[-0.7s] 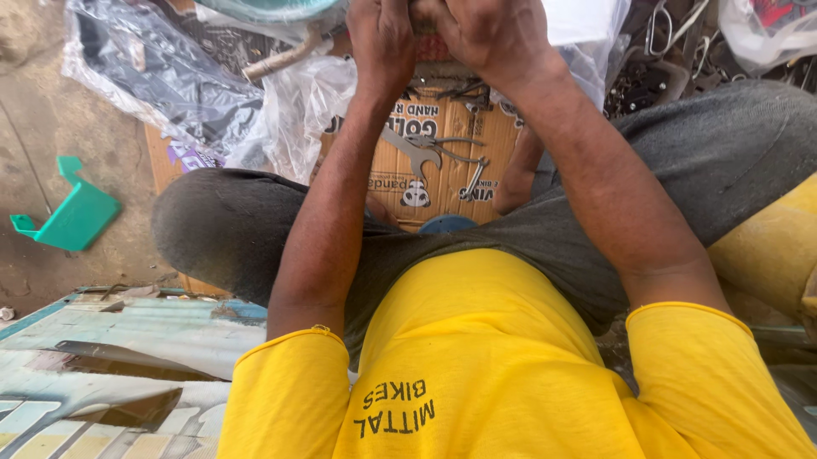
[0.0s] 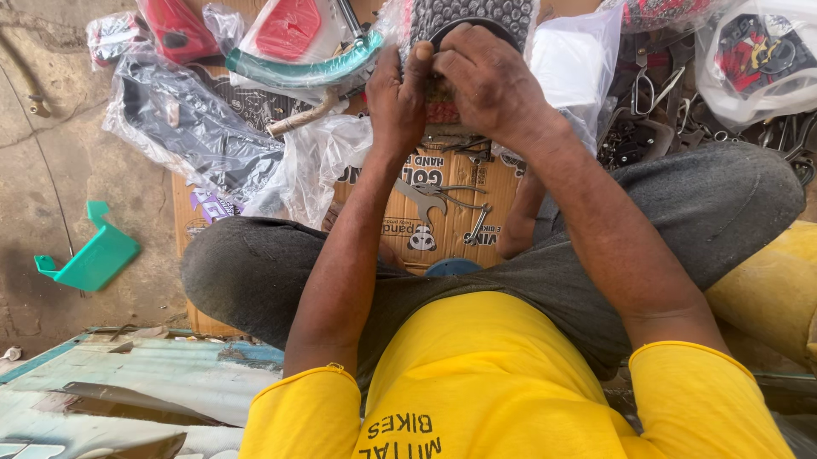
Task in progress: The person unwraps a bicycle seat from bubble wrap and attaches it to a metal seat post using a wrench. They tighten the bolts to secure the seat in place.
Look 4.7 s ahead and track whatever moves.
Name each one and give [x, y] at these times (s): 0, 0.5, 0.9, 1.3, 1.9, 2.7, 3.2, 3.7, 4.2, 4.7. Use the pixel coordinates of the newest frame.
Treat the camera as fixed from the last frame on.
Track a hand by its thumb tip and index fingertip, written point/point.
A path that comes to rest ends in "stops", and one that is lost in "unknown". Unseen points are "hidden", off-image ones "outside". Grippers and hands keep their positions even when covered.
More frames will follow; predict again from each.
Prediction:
bubble-wrapped seat with black metal frame: [462, 38] [452, 92] [433, 67] [429, 37] [449, 27] [432, 35] [438, 36] [429, 46] [424, 40] [414, 44]
small silver wrench: [479, 223] [473, 211] [470, 206] [442, 198] outside [461, 64] [451, 77] [450, 38] [436, 76] [433, 37]
left hand: [421, 54]/[414, 74] [417, 47]/[413, 44] [398, 44]/[392, 42] [407, 34]/[391, 19] [431, 28]/[416, 16] [409, 32]/[392, 8] [418, 34]/[405, 17] [399, 36]/[384, 14] [400, 33]/[384, 18] [386, 37]/[370, 17]
right hand: [440, 74]/[443, 69] [455, 228]/[461, 217] [490, 230]/[485, 227] [461, 220]/[449, 215] [516, 24]/[507, 6] [475, 48]/[468, 54] [458, 85]/[453, 63] outside [458, 88]/[461, 80] [476, 9]/[482, 16]

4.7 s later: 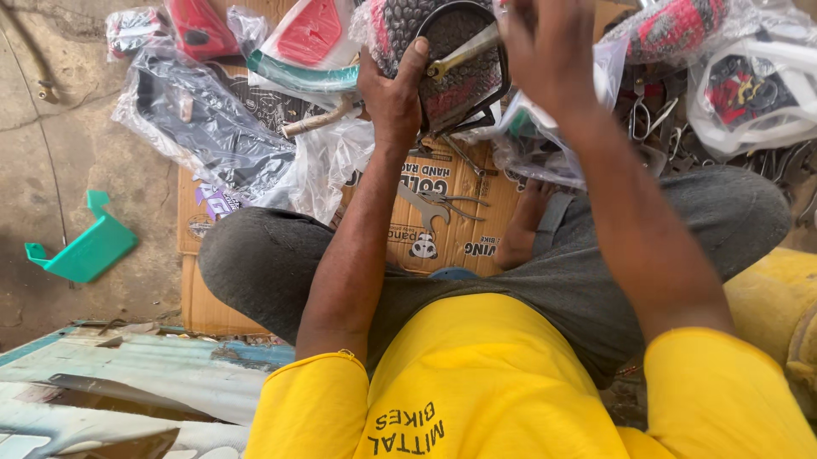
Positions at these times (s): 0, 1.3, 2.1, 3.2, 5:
bubble-wrapped seat with black metal frame: [440, 57] [447, 59] [446, 60] [444, 63] [462, 72]
small silver wrench: [466, 51] [474, 79] [474, 72] hidden [504, 46]
left hand: [417, 48]/[400, 30] [430, 53]/[413, 34] [427, 53]/[411, 39] [424, 54]/[406, 42] [438, 58]/[421, 43]
right hand: [505, 30]/[510, 36] [501, 71]/[499, 56] [512, 49]/[510, 58] unknown

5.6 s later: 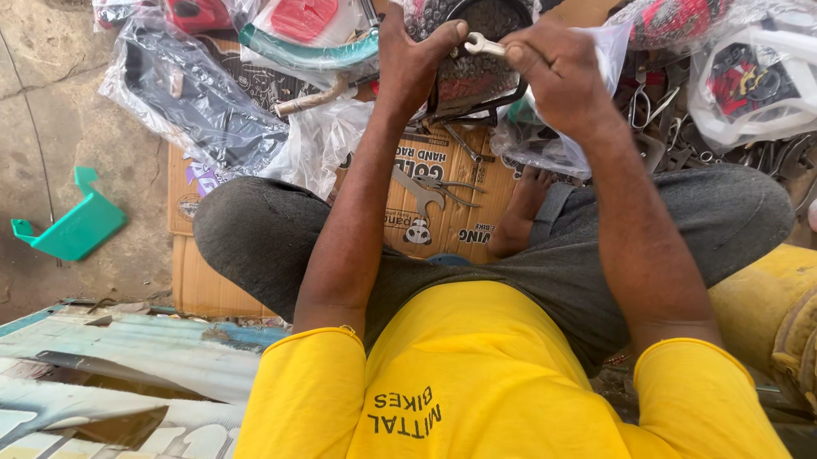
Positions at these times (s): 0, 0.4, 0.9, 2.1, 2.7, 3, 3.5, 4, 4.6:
bubble-wrapped seat with black metal frame: [470, 61] [467, 55] [459, 43] [478, 40] [474, 51] [472, 55] [452, 41] [445, 60] [452, 54]
small silver wrench: [493, 47] [475, 57] [437, 100] [462, 82] [480, 65] [480, 74] [442, 98] [464, 65] [495, 21]
left hand: [458, 29]/[430, 4] [461, 37]/[434, 10] [432, 21]/[410, 11] [465, 26]/[438, 12] [467, 47]/[433, 25] [461, 49]/[431, 37] [431, 23]/[399, 17] [423, 28]/[412, 4] [375, 12]/outside
right hand: [509, 54]/[499, 57] [494, 49]/[504, 41] [447, 115]/[439, 123] [471, 91]/[461, 103] [497, 55]/[507, 41] [493, 70]/[495, 60] [460, 106]/[453, 108] [533, 23]/[532, 29] [513, 30]/[508, 31]

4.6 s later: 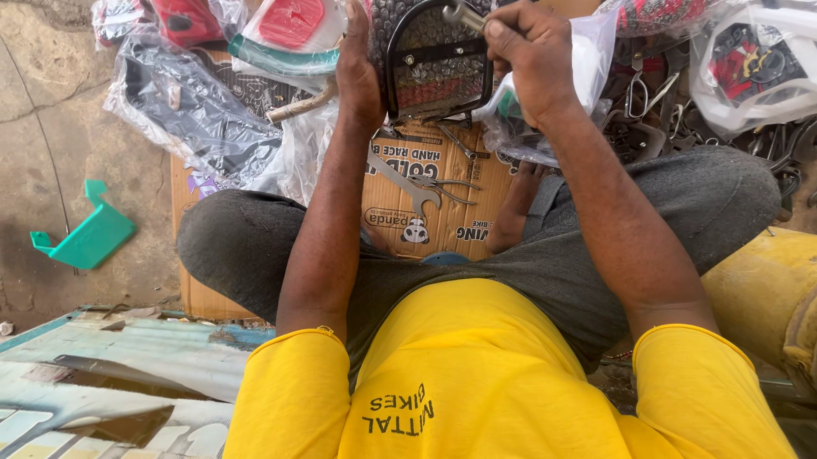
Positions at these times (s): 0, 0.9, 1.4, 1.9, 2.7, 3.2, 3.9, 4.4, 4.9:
bubble-wrapped seat with black metal frame: [434, 54] [431, 57] [391, 62] [424, 77] [418, 66] [423, 71] [433, 79] [428, 68] [447, 76]
small silver wrench: [470, 19] [439, 63] [472, 40] [495, 26] hidden hidden hidden hidden hidden
left hand: [352, 17]/outside [428, 45]/[395, 17] [335, 17]/[308, 17] outside [322, 25]/outside [328, 37]/[385, 21] [391, 42]/[393, 51] [378, 29]/[378, 48] [403, 48]/[402, 56]
right hand: [489, 27]/[484, 28] [457, 47]/[468, 52] [503, 11]/[501, 22] [496, 15]/[475, 32] outside/[491, 6] outside outside/[480, 8] outside outside

